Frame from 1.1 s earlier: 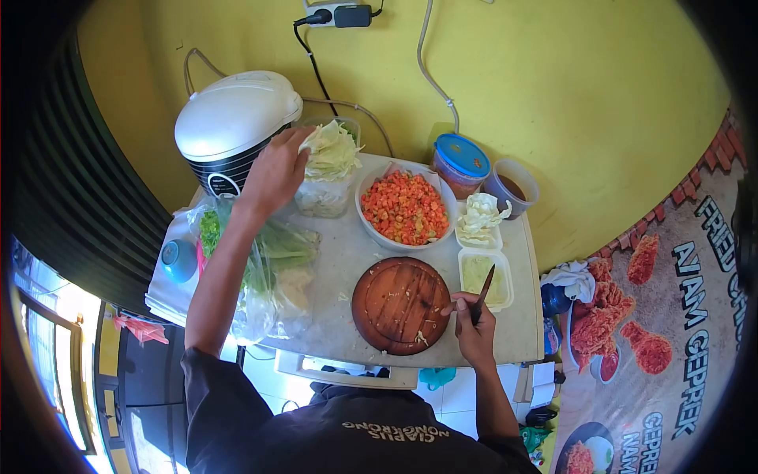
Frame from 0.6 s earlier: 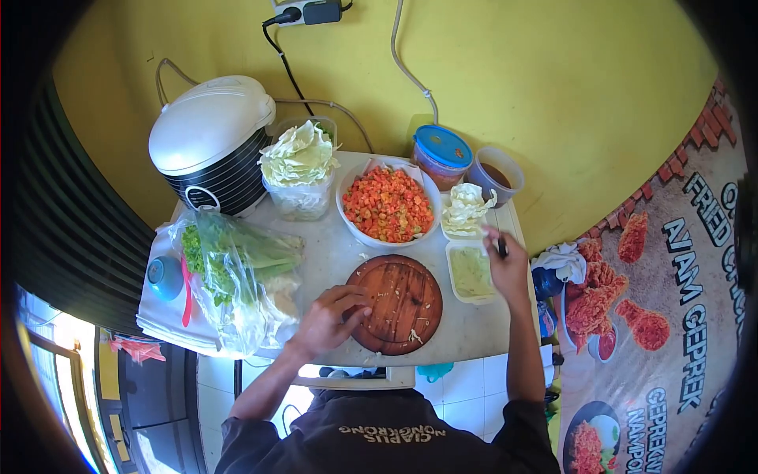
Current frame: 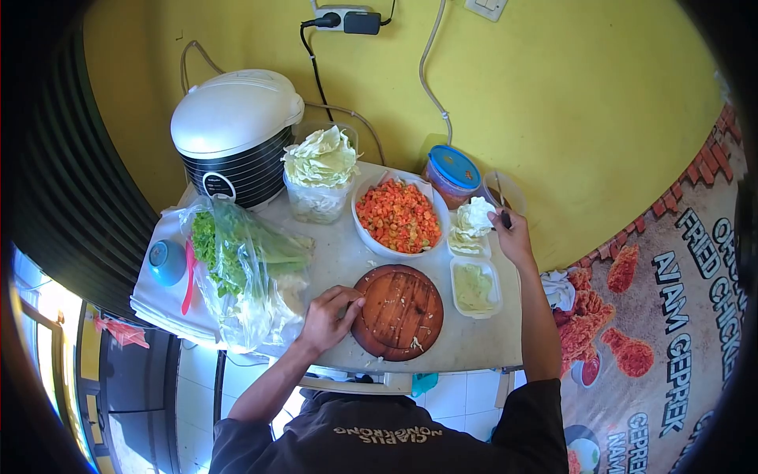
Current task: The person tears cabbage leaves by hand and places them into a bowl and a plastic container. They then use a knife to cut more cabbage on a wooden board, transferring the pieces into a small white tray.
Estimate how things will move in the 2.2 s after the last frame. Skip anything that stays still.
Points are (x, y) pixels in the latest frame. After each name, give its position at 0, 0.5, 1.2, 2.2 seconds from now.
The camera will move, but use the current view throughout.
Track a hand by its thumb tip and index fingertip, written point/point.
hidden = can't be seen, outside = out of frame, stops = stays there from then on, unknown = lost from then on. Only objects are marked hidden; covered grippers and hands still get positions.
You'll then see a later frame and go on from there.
black-handled knife: (502, 206) (459, 258) (496, 246) (506, 208)
pale cabbage leaf piece: (475, 216) (423, 288) (330, 151) (331, 150)
pale cabbage leaf piece: hidden (476, 222) (476, 222) (482, 206)
left hand: (360, 302)/(359, 298) (402, 308)/(403, 267) (308, 151)/(305, 148) (365, 317)/(370, 300)
right hand: (486, 214)/(489, 215) (437, 281)/(435, 278) (479, 259)/(476, 253) (501, 222)/(503, 215)

